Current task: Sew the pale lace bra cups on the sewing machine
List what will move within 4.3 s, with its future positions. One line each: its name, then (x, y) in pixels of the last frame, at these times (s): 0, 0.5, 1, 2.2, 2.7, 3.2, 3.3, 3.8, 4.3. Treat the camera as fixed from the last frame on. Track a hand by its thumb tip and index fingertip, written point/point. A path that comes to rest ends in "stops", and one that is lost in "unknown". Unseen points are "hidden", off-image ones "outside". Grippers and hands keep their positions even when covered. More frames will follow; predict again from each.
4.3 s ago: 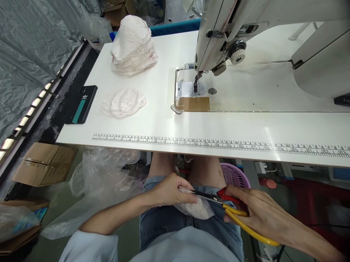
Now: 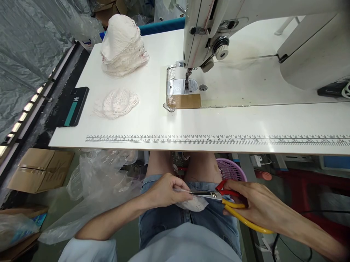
red and yellow handled scissors: (227, 199) (225, 198) (225, 200) (226, 201) (255, 166) (293, 119) (297, 119) stops
pale lace bra cup with lining: (192, 202) (192, 202) (192, 203) (192, 203) (184, 189) (183, 182) (179, 179) (167, 170) (185, 190)
left hand: (194, 197)/(189, 199) (194, 196)/(189, 198) (194, 196)/(189, 199) (192, 196)/(190, 198) (191, 183)/(186, 184) (184, 177)/(182, 176) (183, 170)/(181, 171) (178, 190)/(181, 166) (180, 179)/(182, 185)
right hand: (224, 204)/(223, 196) (222, 202)/(222, 194) (219, 209)/(221, 195) (220, 209)/(224, 197) unknown

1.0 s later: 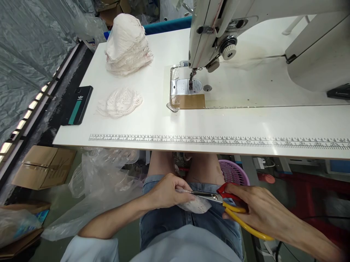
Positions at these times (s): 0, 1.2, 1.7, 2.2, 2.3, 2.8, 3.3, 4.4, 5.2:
red and yellow handled scissors: (229, 202) (229, 203) (260, 168) (300, 121) (304, 122) stops
pale lace bra cup with lining: (195, 205) (195, 205) (186, 190) (185, 184) (182, 180) (169, 171) (187, 192) (183, 187) (185, 190)
left hand: (197, 198)/(192, 200) (195, 198)/(193, 199) (194, 185)/(188, 185) (187, 178)/(185, 177) (186, 171)/(184, 172) (181, 191)/(184, 167) (183, 180)/(185, 186) (173, 180)/(182, 183) (185, 193)/(184, 194)

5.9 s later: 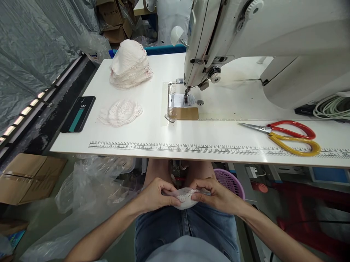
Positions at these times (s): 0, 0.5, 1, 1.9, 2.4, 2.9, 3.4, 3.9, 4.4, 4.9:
left hand: (183, 205)/(181, 202) (183, 202)/(181, 201) (187, 201)/(184, 203) (185, 212)/(185, 203) (187, 212)/(181, 208) (188, 205)/(188, 205) (179, 206)/(181, 204) (177, 208)/(179, 203) (180, 210)/(183, 205) (185, 210)/(185, 207)
right hand: (191, 196)/(190, 199) (188, 198)/(188, 198) (189, 198)/(189, 200) (195, 198)/(196, 201) (196, 198)/(195, 201) (193, 204)/(191, 202) (195, 196)/(195, 198) (196, 197)/(195, 197) (191, 198)/(191, 201) (189, 202)/(187, 202)

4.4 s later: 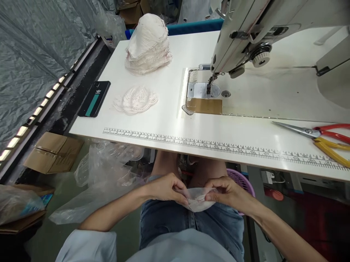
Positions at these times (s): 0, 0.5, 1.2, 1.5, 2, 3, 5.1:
pale lace bra cup with lining: (198, 199) (197, 201) (192, 201) (189, 202) (191, 202) (190, 204) (208, 211)
left hand: (189, 206)/(192, 201) (196, 208)/(195, 204) (189, 205)/(186, 205) (188, 205)/(184, 205) (196, 208)/(189, 205) (193, 210)/(190, 206) (214, 217)/(206, 210)
right hand: (203, 197)/(202, 199) (201, 201)/(198, 200) (199, 210)/(195, 203) (196, 205)/(194, 204) (193, 201)/(196, 206) (195, 204)/(195, 207) (281, 190)/(274, 182)

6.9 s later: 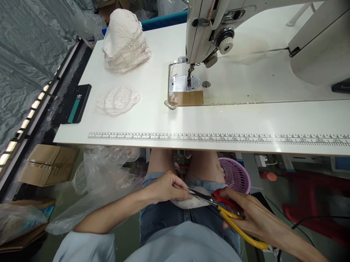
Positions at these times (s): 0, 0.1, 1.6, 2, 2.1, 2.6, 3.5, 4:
pale lace bra cup with lining: (191, 199) (191, 199) (191, 199) (181, 194) (174, 188) (133, 127) (123, 34) (123, 41)
left hand: (197, 199)/(193, 199) (198, 199)/(193, 199) (192, 197)/(192, 196) (180, 191)/(183, 187) (176, 188)/(179, 183) (122, 154)/(129, 145) (109, 38)/(106, 26) (123, 99)/(127, 103)

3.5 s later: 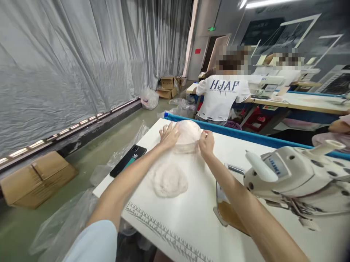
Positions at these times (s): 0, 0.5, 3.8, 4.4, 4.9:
pale lace piece: (170, 180) (170, 183) outside stops
pale lace piece: hidden hidden (222, 226) (225, 239) (225, 239)
sheer pale lining piece: hidden hidden hidden (330, 242) outside
left hand: (179, 135)/(179, 127) (176, 190)/(177, 194) outside (317, 252)/(343, 254) (322, 238)/(315, 235)
right hand: (196, 134)/(199, 133) (190, 192)/(188, 194) (304, 194)/(298, 187) outside/(340, 230) outside

